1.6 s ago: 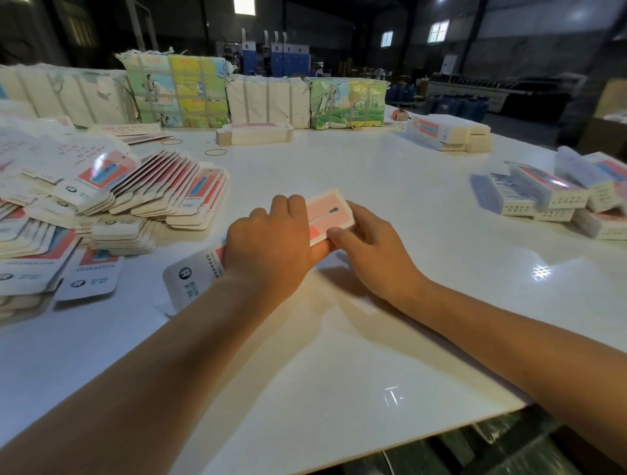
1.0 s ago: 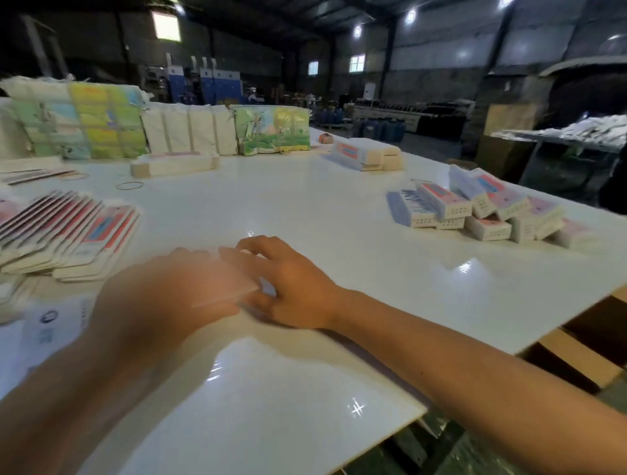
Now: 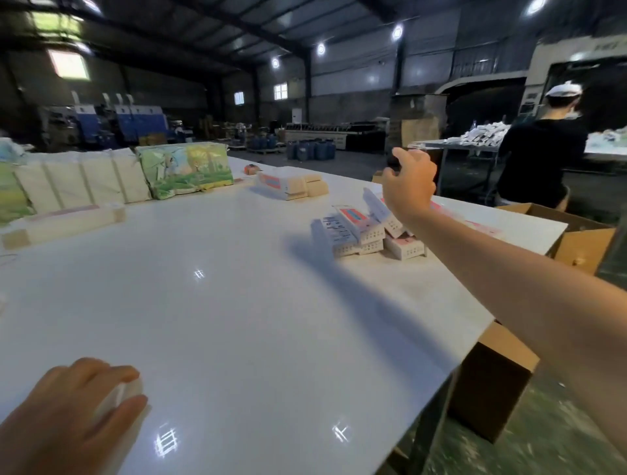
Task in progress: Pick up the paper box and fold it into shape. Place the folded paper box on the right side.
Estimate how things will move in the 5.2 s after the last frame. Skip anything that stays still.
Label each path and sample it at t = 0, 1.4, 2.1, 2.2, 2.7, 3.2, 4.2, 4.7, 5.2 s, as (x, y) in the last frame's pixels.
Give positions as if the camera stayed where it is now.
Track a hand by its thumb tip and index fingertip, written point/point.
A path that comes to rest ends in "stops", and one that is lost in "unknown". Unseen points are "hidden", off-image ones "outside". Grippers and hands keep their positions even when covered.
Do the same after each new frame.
white and pink paper box: hidden outside outside (90, 296) (111, 363) (100, 343) (89, 374) (102, 374) (108, 366)
left hand: (157, 378)/(153, 369) outside outside (60, 321)/(50, 326) (94, 407)/(78, 369) (136, 355)/(92, 324) (135, 379)/(87, 345) (158, 374)/(100, 341) (145, 382)/(98, 346)
right hand: (391, 165)/(397, 147) (171, 360)/(159, 361) (166, 330)/(168, 344) (208, 275)/(182, 308) (189, 312)/(174, 322) (195, 283)/(179, 309) (181, 310)/(164, 305) (190, 309)/(165, 328) (167, 311)/(173, 302)

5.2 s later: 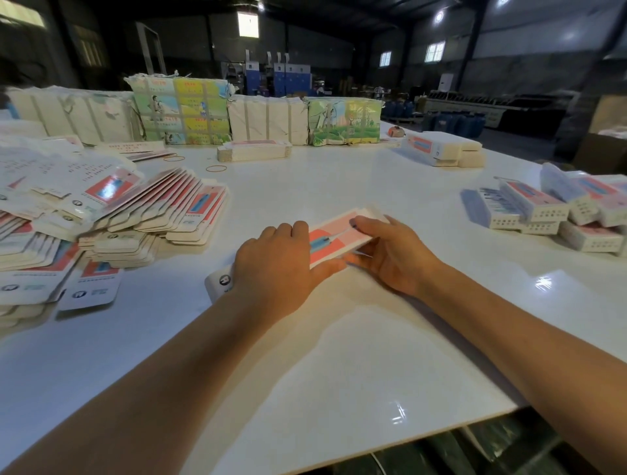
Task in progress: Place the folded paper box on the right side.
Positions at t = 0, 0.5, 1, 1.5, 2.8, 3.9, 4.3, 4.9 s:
white and pink paper box: (306, 247) (299, 251) (299, 246) (304, 240) (297, 248) (291, 251) (530, 95) outside
left hand: (341, 262)/(302, 231) (336, 263)/(298, 232) (338, 266)/(305, 225) (333, 262)/(300, 221) (337, 257)/(299, 225) (325, 271)/(294, 230) unknown
right hand: (350, 222)/(349, 219) (359, 211)/(342, 230) (367, 228)/(348, 214) (368, 213)/(346, 203) (361, 220)/(349, 225) (329, 269)/(326, 221) (523, 133)/(533, 131) (601, 135)/(604, 115)

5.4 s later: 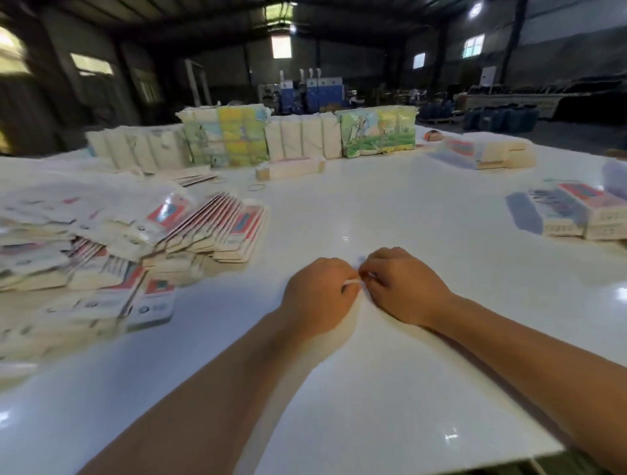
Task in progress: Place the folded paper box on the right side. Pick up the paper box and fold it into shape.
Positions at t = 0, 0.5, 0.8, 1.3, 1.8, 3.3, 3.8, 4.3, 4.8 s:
white and pink paper box: hidden hidden (189, 221) (180, 209) (371, 256) (321, 259) (324, 270) (326, 273) (330, 270)
left hand: (354, 276)/(352, 274) (215, 189)/(215, 194) (203, 217)/(190, 222) (179, 202)/(171, 213) (345, 258)/(354, 250) (348, 267)/(314, 246) (356, 285)/(326, 246) (362, 287)/(330, 247) (367, 281)/(331, 249)
right hand: (366, 274)/(357, 274) (369, 277)/(363, 283) (366, 279)/(363, 283) (367, 274)/(362, 278) (375, 269)/(367, 268) (386, 244)/(369, 239) (387, 248)/(380, 230) (390, 250)/(374, 246) (378, 249)/(374, 244)

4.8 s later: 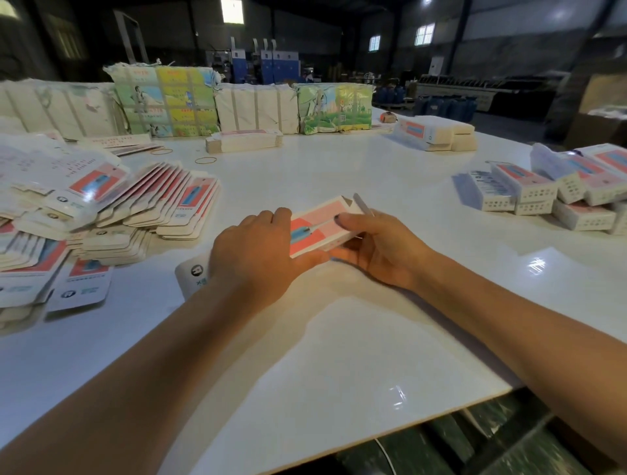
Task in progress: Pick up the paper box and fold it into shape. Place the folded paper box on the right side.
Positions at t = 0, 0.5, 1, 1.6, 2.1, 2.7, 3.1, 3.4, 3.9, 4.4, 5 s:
white and pink paper box: (286, 238) (283, 244) (288, 240) (280, 242) (268, 236) (295, 207) (601, 76) outside (576, 161) stops
left hand: (324, 250)/(286, 219) (328, 249)/(293, 210) (328, 250)/(291, 208) (328, 244)/(289, 209) (313, 240)/(274, 209) (316, 246)/(293, 201) unknown
right hand: (336, 218)/(331, 214) (348, 205)/(329, 223) (360, 219)/(336, 223) (332, 216)/(327, 199) (337, 224)/(319, 204) (335, 234)/(332, 186) (612, 111)/(624, 99) outside (341, 224)/(336, 229) (330, 242)/(336, 257) (335, 246)/(337, 258)

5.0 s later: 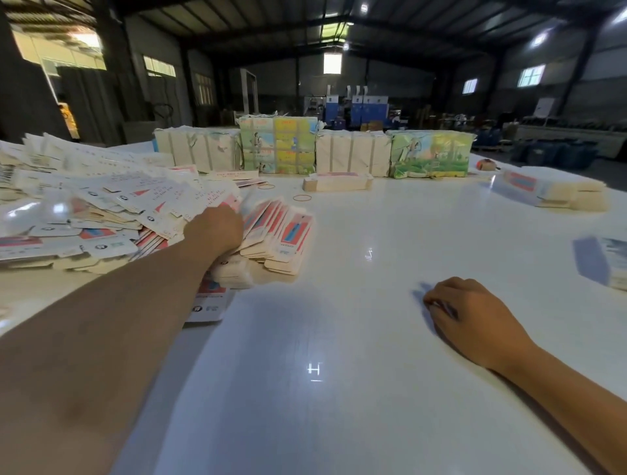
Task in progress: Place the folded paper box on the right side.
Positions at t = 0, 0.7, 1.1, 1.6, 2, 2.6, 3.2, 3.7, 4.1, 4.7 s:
white and pink paper box: (233, 217) (272, 155) (395, 289) (375, 286) (365, 259) (361, 274) (366, 282) (372, 279) (373, 286) (379, 284)
left hand: (234, 219)/(225, 225) (273, 160)/(255, 168) (384, 325)/(376, 308) (408, 320)/(388, 259) (408, 288)/(374, 253) (415, 298)/(376, 264) (422, 315)/(389, 267) (435, 313)/(391, 269) (438, 311)/(399, 267) (439, 319)/(402, 262)
right hand: (432, 307)/(434, 321) (431, 301)/(435, 318) (502, 258)/(475, 277) (463, 281)/(461, 294) (479, 268)/(464, 276) (460, 276)/(445, 289) (455, 295)/(437, 278) (452, 277)/(446, 264) (462, 268)/(448, 265) (478, 278)/(462, 244)

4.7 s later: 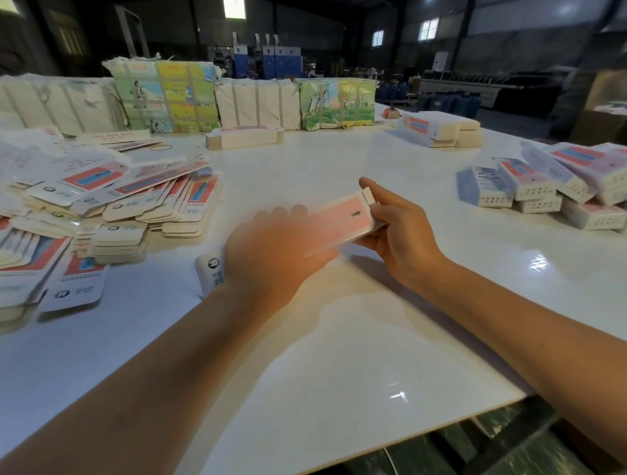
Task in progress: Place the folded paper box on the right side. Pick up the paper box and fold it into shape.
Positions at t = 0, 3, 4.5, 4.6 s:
white and pink paper box: (299, 237) outside hidden hidden
white and pink paper box: (142, 183) hidden (205, 134) (259, 161)

